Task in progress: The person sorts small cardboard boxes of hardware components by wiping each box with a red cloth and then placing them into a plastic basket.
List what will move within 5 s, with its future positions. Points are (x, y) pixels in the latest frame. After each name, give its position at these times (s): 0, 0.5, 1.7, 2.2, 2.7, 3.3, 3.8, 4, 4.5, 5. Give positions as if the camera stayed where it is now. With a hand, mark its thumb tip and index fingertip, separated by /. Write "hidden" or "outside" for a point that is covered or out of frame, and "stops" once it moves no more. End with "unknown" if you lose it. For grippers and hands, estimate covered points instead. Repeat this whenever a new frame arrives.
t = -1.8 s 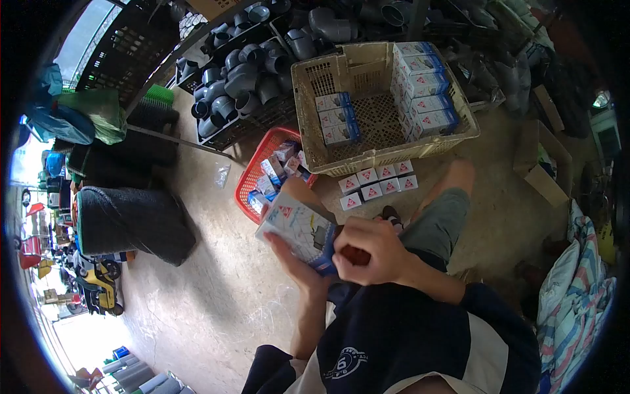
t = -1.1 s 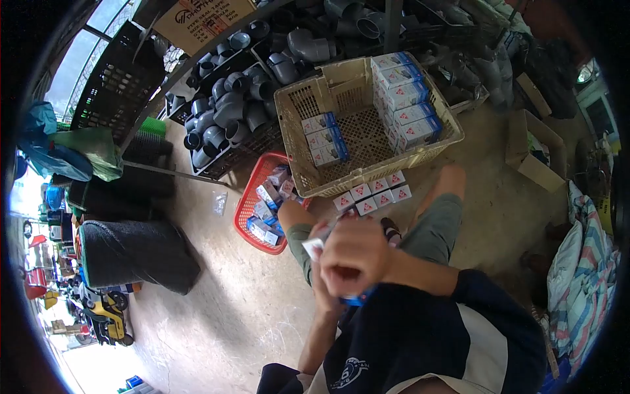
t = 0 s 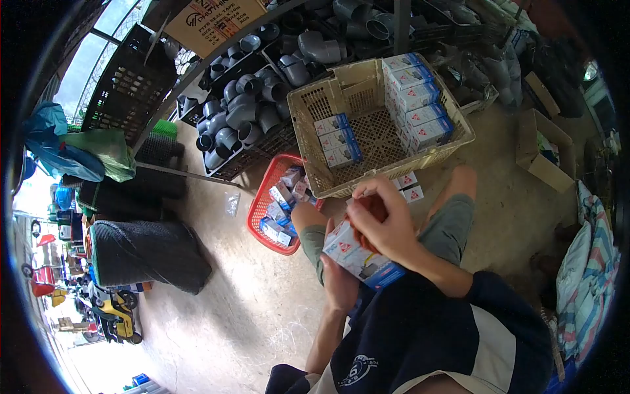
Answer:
red cloth: (368, 215) (348, 253) (345, 242) (345, 270) (348, 251) (371, 268) (352, 252) (344, 270) (371, 230) (380, 229)
white and blue cardboard box: (360, 256) (362, 286) (345, 275) (326, 250) (340, 269) (320, 259) (349, 282) (319, 244) (355, 274) (367, 262)
left hand: (323, 248)/(331, 223) (316, 243)/(333, 229) (309, 244)/(338, 225) (290, 247)/(322, 222) (300, 246)/(325, 218) (273, 258)/(286, 220) (324, 253)/(329, 234) (302, 240)/(324, 221) (336, 257)/(341, 241) (339, 242)/(358, 227)
right hand: (351, 208)/(357, 206) (332, 252)/(339, 245) (334, 244)/(345, 239) (335, 275)/(351, 267) (330, 258)/(339, 250) (345, 246)/(350, 242) (330, 245)/(339, 231) (327, 271)/(337, 254) (360, 214)/(370, 208) (376, 214)/(388, 204)

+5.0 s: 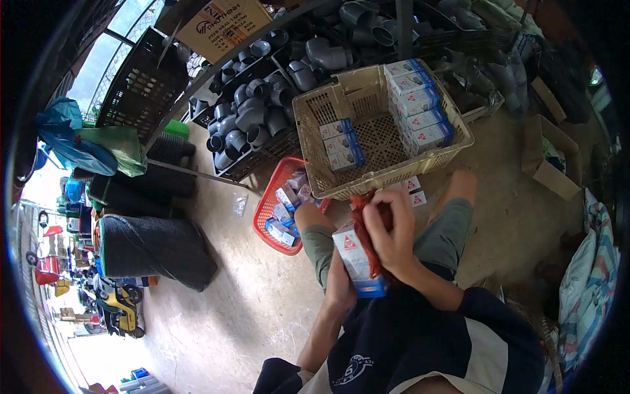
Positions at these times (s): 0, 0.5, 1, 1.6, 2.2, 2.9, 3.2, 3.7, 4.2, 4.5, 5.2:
red cloth: (366, 225) (356, 260) (362, 255) (358, 253) (398, 256) (435, 209) (371, 149) (369, 157) (367, 164) (366, 168) (396, 230)
white and blue cardboard box: (358, 259) (323, 252) (327, 254) (349, 277) (352, 249) (401, 169) (339, 139) (351, 179) (354, 180) (349, 173) (353, 172)
left hand: (331, 238)/(351, 225) (287, 247)/(323, 220) (282, 247)/(322, 223) (371, 288)/(338, 243) (362, 262)/(331, 229) (361, 274)/(355, 255) (374, 250)/(378, 244) (376, 242)/(376, 240) (379, 242)/(378, 241) (379, 243)/(378, 243) (352, 243)/(357, 238)
right hand: (362, 210)/(375, 201) (341, 246)/(351, 234) (344, 239)/(354, 232) (339, 257)/(347, 239) (383, 270)/(380, 224) (418, 205)/(424, 163) (355, 149)/(350, 123) (358, 182)/(354, 168) (361, 174)/(363, 170) (352, 162)/(359, 154) (386, 215)/(394, 220)

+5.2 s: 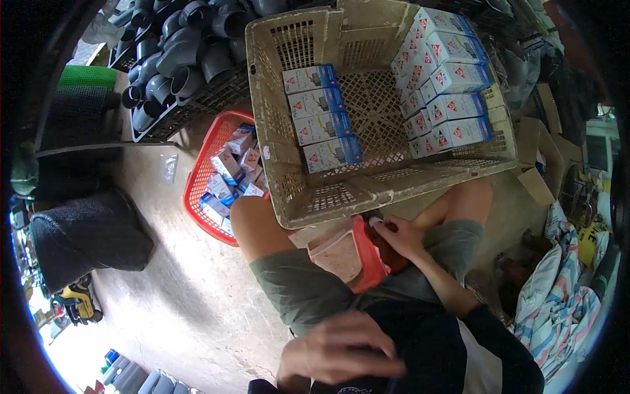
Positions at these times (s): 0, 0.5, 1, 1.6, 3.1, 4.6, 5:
red cloth: (388, 246) (381, 250) (376, 254) (374, 256) (363, 256) stops
white and blue cardboard box: (332, 154) (332, 154) (332, 154) (332, 154) (344, 167) (332, 170) (332, 170)
white and blue cardboard box: (323, 127) (323, 127) (323, 127) (323, 127) (323, 127) (337, 139) (338, 138)
left hand: (378, 370)/(388, 362) outside/(388, 388) outside outside (327, 173)/(344, 144) (324, 130)/(320, 120) (340, 122)/(345, 106)
right hand: (377, 226)/(384, 228) (362, 232)/(371, 226) (361, 237)/(367, 235) (358, 237)/(366, 235) (350, 245)/(360, 240) stops

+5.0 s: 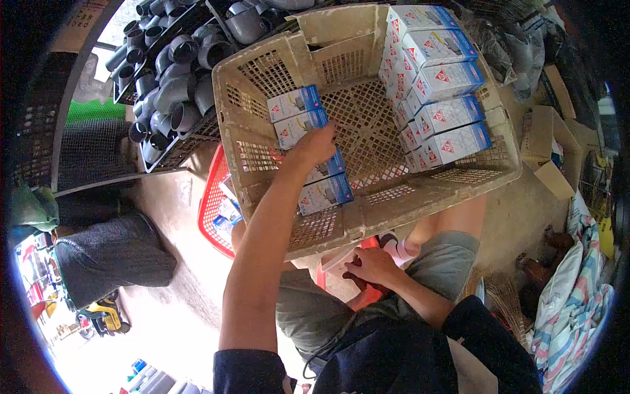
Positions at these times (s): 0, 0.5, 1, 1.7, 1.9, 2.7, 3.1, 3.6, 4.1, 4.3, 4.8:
red cloth: (358, 277) (358, 276) (354, 277) (355, 278) (355, 279) (355, 279) (356, 278) (355, 278) (353, 279) (351, 277) (387, 265)
white and blue cardboard box: (324, 194) (324, 194) (324, 194) (324, 194) (324, 194) (324, 194) (324, 194) (324, 194) (324, 194) (337, 191) (323, 196)
white and blue cardboard box: (299, 127) (299, 127) (299, 127) (299, 127) (299, 127) (299, 127) (315, 124) (318, 137) (309, 139) stops
left hand: (328, 145)/(333, 126) (295, 118)/(289, 99) (308, 152)/(307, 134) (300, 169)/(301, 160) (309, 160)/(310, 148) (312, 159)/(330, 145) (312, 137)/(312, 112) (316, 145)/(307, 118) (322, 195)/(322, 175) (322, 204)/(325, 180) (297, 244)/(297, 229)
right hand: (347, 267)/(359, 260) (346, 266)/(358, 259) (346, 266)/(358, 260) (344, 269)/(357, 263) (345, 270)/(357, 264) (346, 270)/(357, 262) (346, 270)/(357, 262) (346, 269)/(355, 260) (345, 271)/(353, 262) (345, 270)/(353, 261) (395, 282)/(385, 258)

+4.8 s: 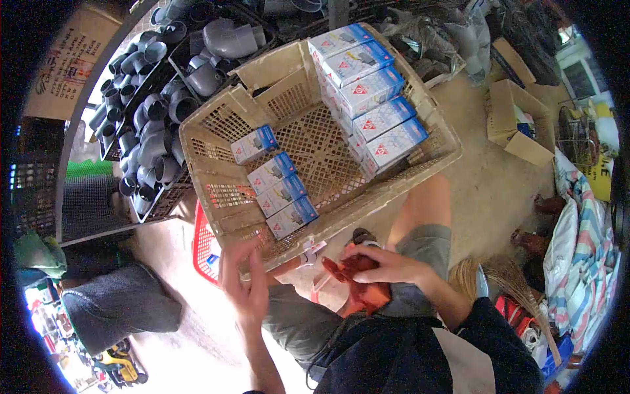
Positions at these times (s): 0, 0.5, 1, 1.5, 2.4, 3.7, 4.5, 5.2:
red cloth: (354, 268) (395, 127) stops
white and blue cardboard box: (272, 173) (272, 173) (272, 173) (272, 173) (272, 173) (272, 173) (279, 176) (273, 189)
left hand: (254, 254)/(251, 242) (255, 322)/(255, 318) (204, 203)/(190, 191) (209, 201)/(205, 185) (265, 202)/(266, 189) (264, 202)/(267, 197) (274, 193)/(263, 164) (254, 168)/(254, 154)
right hand: (354, 279)/(346, 261) (396, 140)/(400, 116) (293, 212)/(286, 198) (301, 215)/(292, 202) (302, 188)/(287, 168) (300, 193)/(290, 181) (313, 172)/(309, 162) (298, 185)/(281, 176)

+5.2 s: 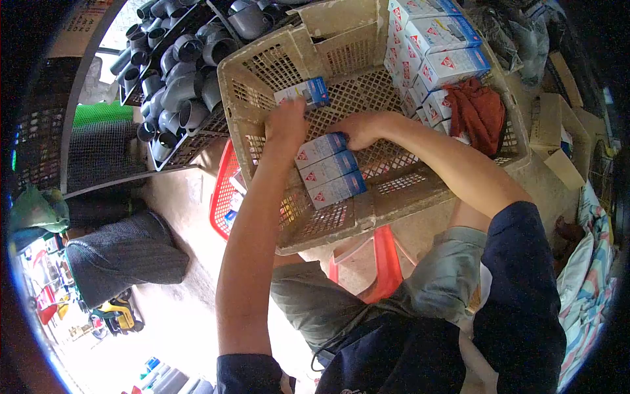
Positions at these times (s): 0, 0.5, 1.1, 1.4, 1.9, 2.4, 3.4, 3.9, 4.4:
red cloth: (476, 114) (476, 114) (476, 114) (476, 114) (476, 114) (476, 114) (480, 113) (552, 167) (546, 171)
white and blue cardboard box: (303, 95) (309, 94) (314, 105) (323, 120) (323, 129) (317, 128) stops
white and blue cardboard box: (454, 132) (454, 132) (454, 132) (454, 132) (454, 132) (454, 132) (454, 132) (454, 132) (463, 123)
left hand: (301, 123)/(303, 107) (295, 111)/(293, 84) (307, 120)/(299, 94) (315, 138)/(315, 109) (308, 138)/(308, 122) (328, 134)/(330, 108) outside unknown
right hand: (350, 150)/(329, 137) (347, 155)/(329, 139) (353, 147)/(342, 130) (373, 131)/(371, 120) (346, 141)/(326, 113) (353, 120)/(340, 102) (501, 119)/(507, 104) (561, 184)/(554, 158) (560, 191)/(555, 170)

